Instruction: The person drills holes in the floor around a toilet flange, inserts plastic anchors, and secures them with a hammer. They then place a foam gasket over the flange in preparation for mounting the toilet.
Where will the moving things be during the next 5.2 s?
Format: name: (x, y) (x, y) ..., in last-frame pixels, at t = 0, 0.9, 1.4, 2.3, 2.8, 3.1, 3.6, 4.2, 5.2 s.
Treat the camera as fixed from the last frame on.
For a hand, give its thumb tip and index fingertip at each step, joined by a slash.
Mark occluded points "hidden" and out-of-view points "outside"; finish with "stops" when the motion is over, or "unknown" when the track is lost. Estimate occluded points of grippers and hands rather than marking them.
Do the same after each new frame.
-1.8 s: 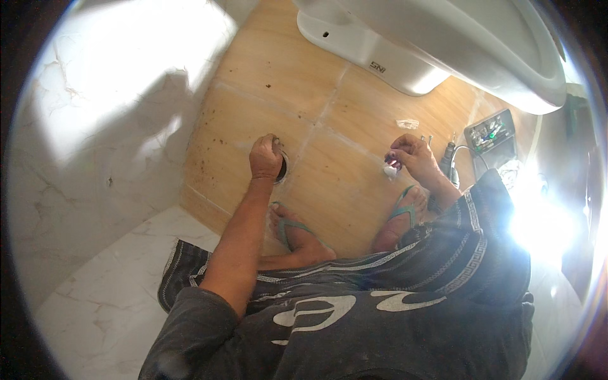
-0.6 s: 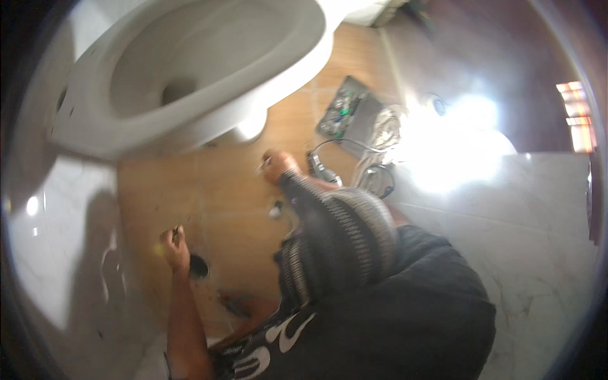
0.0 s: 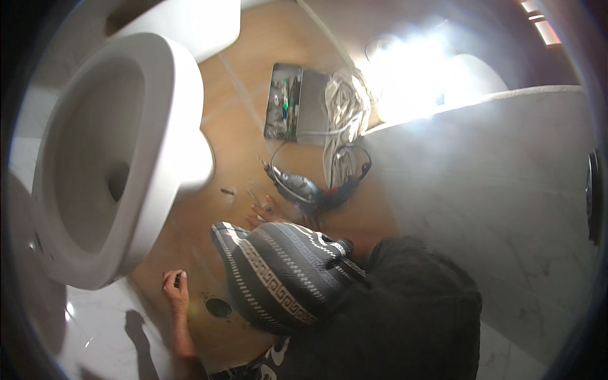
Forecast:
small dark plastic anchor: (178, 279) (208, 290) (207, 326) hidden hidden hidden hidden hidden hidden
left hand: (181, 275)/(179, 274) (209, 295)/(211, 292) (222, 330)/(214, 326) outside unknown
right hand: (268, 244)/(257, 237) (325, 168)/(327, 161) (557, 183)/(560, 174) unknown

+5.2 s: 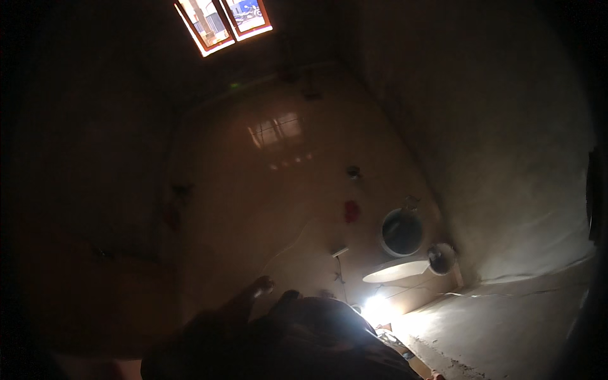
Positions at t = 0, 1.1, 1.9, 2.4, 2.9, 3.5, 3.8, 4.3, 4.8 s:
claw hammer with wooden handle: hidden hidden hidden hidden hidden hidden hidden (385, 233) (365, 249)
left hand: (274, 286)/(273, 287) (222, 211)/(226, 211) (245, 211)/(246, 212) (299, 246)/(293, 250) (293, 258)/(286, 257) (295, 258)/(289, 257) (298, 257)/(291, 256) (298, 245)/(293, 246) (296, 196)/(297, 195)
right hand: (434, 332)/(433, 335) (329, 293)/(334, 298) (358, 271)/(360, 278) (372, 243)/(374, 242) (375, 242)/(379, 241) (386, 241)/(389, 239) (389, 230)/(388, 230) (386, 235)/(382, 241) (356, 249)/(352, 251)

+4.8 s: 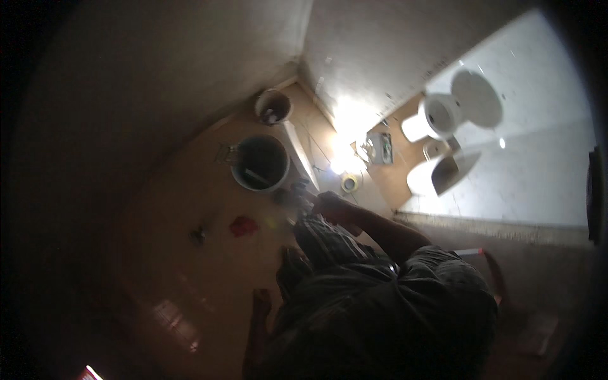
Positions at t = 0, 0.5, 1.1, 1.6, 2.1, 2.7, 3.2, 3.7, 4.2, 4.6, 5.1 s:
claw hammer with wooden handle: (312, 199) (406, 268) (425, 234) (457, 214) (467, 199) (475, 194) (477, 152) (462, 106) (443, 66) (423, 59) (418, 56)
small dark plastic anchor: hidden hidden hidden hidden hidden (383, 101) (372, 62) (362, 33) hidden hidden hidden
left hand: (267, 292)/(264, 289) (250, 296)/(248, 294) (308, 251)/(302, 250) (400, 182)/(395, 182) (422, 151)/(421, 150) (383, 103)/(380, 102) (370, 86)/(367, 85) (363, 33)/(358, 33) (385, 21)/(382, 25) (396, 34)/(395, 36) (397, 32)/(390, 36)
right hand: (316, 211)/(318, 213) (401, 270)/(401, 271) (421, 239)/(421, 242) (452, 215)/(452, 219) (463, 202)/(463, 208) (473, 192)/(471, 200) (474, 152)/(475, 158) (456, 102)/(457, 106) (437, 61)/(438, 66) (422, 57)/(421, 62) (415, 49)/(413, 53)

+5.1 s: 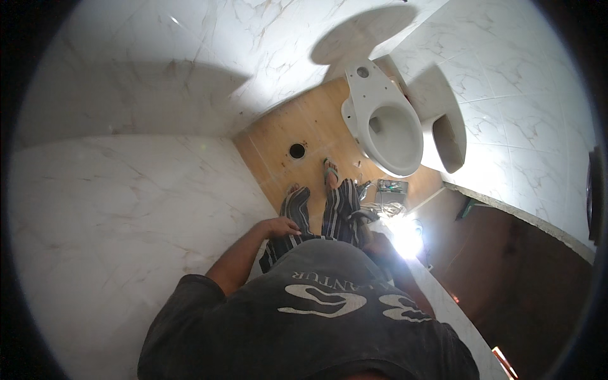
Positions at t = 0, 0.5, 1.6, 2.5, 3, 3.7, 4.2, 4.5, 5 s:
claw hammer with wooden handle: (365, 228) (349, 209) (308, 167) (284, 162) stops
small dark plastic anchor: hidden (276, 179) (279, 154) stops
left hand: (300, 235)/(298, 232) (278, 180)/(277, 180) (281, 154)/(279, 152) (282, 156)/(281, 154) (282, 155)/(281, 153) (274, 153)/(277, 148) stops
right hand: (365, 247)/(366, 243) (353, 232)/(355, 228) (315, 176)/(320, 176) (290, 165)/(296, 163) stops

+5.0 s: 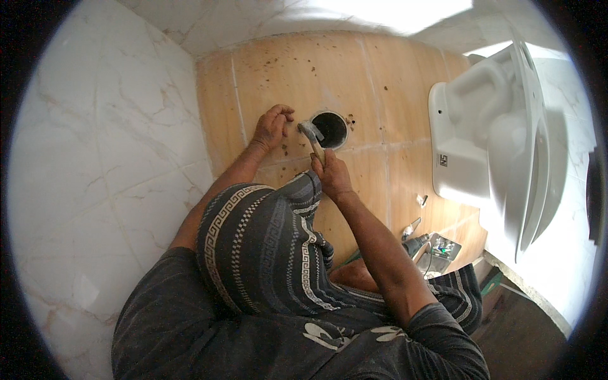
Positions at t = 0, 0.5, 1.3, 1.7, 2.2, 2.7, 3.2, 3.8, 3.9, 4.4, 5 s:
claw hammer with wooden handle: (316, 146) (346, 143) (394, 148) (400, 154) stops
small dark plastic anchor: (425, 199) (425, 199) (425, 199) (425, 199) (433, 197) (407, 143) (364, 119) (355, 122) (353, 122) (361, 123) (354, 120)
left hand: (282, 117)/(292, 113) (289, 120)/(290, 113) (294, 143)/(291, 112) (294, 108)/(302, 91) (275, 101)/(273, 97) (256, 99)/(258, 100) (255, 99)/(258, 100) (256, 98)/(259, 99) (257, 97)/(259, 98) (320, 119)/(323, 107) (351, 128)/(351, 120)
right hand: (312, 158)/(324, 159) (336, 147)/(343, 156) (378, 157)/(388, 158) (387, 157)/(395, 161) (422, 194)/(427, 191) (409, 140)/(410, 136) (362, 119)/(366, 119) (353, 121)/(357, 122) (352, 121)/(356, 122) (357, 123)/(358, 117) (356, 124)/(363, 124)

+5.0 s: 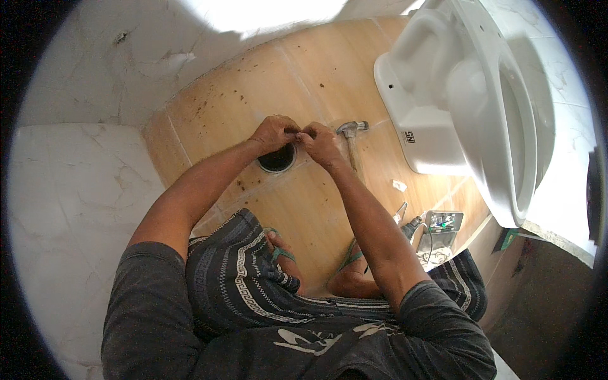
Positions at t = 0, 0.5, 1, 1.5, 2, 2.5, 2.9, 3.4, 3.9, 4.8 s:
claw hammer with wooden handle: (352, 144) (354, 143) (318, 148) (321, 148) (314, 151) (315, 148) (314, 147) (313, 143) (310, 145) (370, 147)
left hand: (299, 138)/(297, 130) (302, 137)/(300, 130) (301, 139)/(299, 132) (299, 138)/(298, 132) (282, 117)/(288, 106) (276, 116)/(290, 105) (274, 116)/(289, 105) (274, 117)/(289, 106) (276, 118)/(289, 106) (285, 132)/(286, 107)
right hand: (303, 133)/(311, 129) (349, 153)/(361, 150) (312, 157)/(322, 151) (309, 161)/(318, 154) (309, 160)/(318, 155) (309, 158)/(317, 154) (308, 154)/(317, 153) (309, 155)/(318, 153) (307, 156)/(317, 155) (354, 155)/(365, 150)

